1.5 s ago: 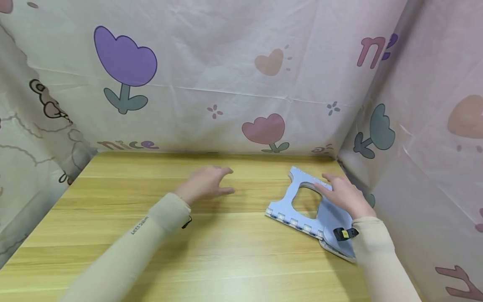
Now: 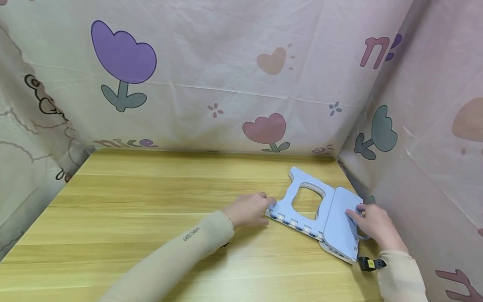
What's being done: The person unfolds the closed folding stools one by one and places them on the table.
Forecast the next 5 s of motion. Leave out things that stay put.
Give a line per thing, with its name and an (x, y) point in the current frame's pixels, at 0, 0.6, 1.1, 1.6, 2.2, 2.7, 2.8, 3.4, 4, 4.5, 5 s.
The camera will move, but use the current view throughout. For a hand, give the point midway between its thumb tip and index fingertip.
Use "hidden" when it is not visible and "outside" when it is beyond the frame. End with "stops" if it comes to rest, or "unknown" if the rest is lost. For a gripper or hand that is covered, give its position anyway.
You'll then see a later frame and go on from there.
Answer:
light blue folding stool: (316, 214) (313, 212) (295, 206) (259, 200) (239, 199) (240, 199) (241, 199) (240, 199) (245, 192) (247, 181) (243, 176)
left hand: (268, 217) (268, 217) (249, 217) (214, 218) (194, 221) (213, 220) (213, 221) (214, 223) (216, 220) (219, 215) (220, 212)
right hand: (351, 211) (345, 211) (323, 204) (285, 192) (263, 190) (277, 217) (275, 220) (270, 223) (277, 207) (280, 189) (273, 179)

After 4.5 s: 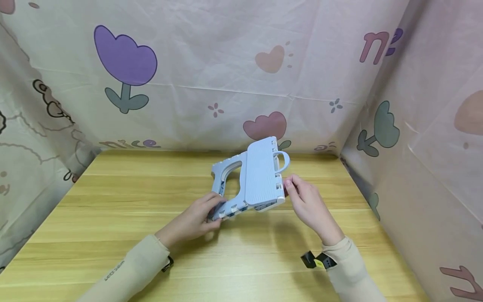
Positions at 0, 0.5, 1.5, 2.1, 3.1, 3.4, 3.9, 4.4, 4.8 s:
light blue folding stool: (247, 179) (242, 174) (240, 170) (234, 170) (235, 170) (235, 170) (238, 171) (235, 172) (234, 173)
left hand: (220, 213) (221, 209) (228, 209) (229, 210) (229, 211) (226, 211) (221, 210) (211, 212) (210, 214)
right hand: (280, 186) (272, 176) (251, 168) (238, 188) (229, 201) (234, 201) (246, 202) stops

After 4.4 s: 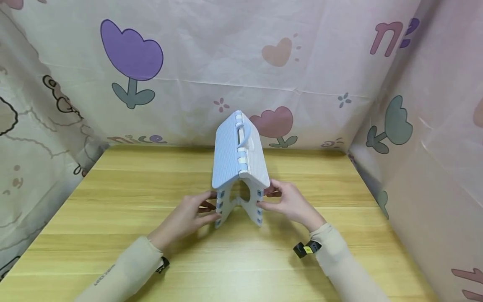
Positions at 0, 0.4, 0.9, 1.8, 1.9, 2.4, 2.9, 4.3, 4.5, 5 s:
left hand: (216, 208) (214, 210) (204, 191) (221, 141) (223, 142) (224, 143) (233, 140) (233, 144) stops
right hand: (254, 198) (253, 199) (261, 190) (246, 143) (246, 144) stops

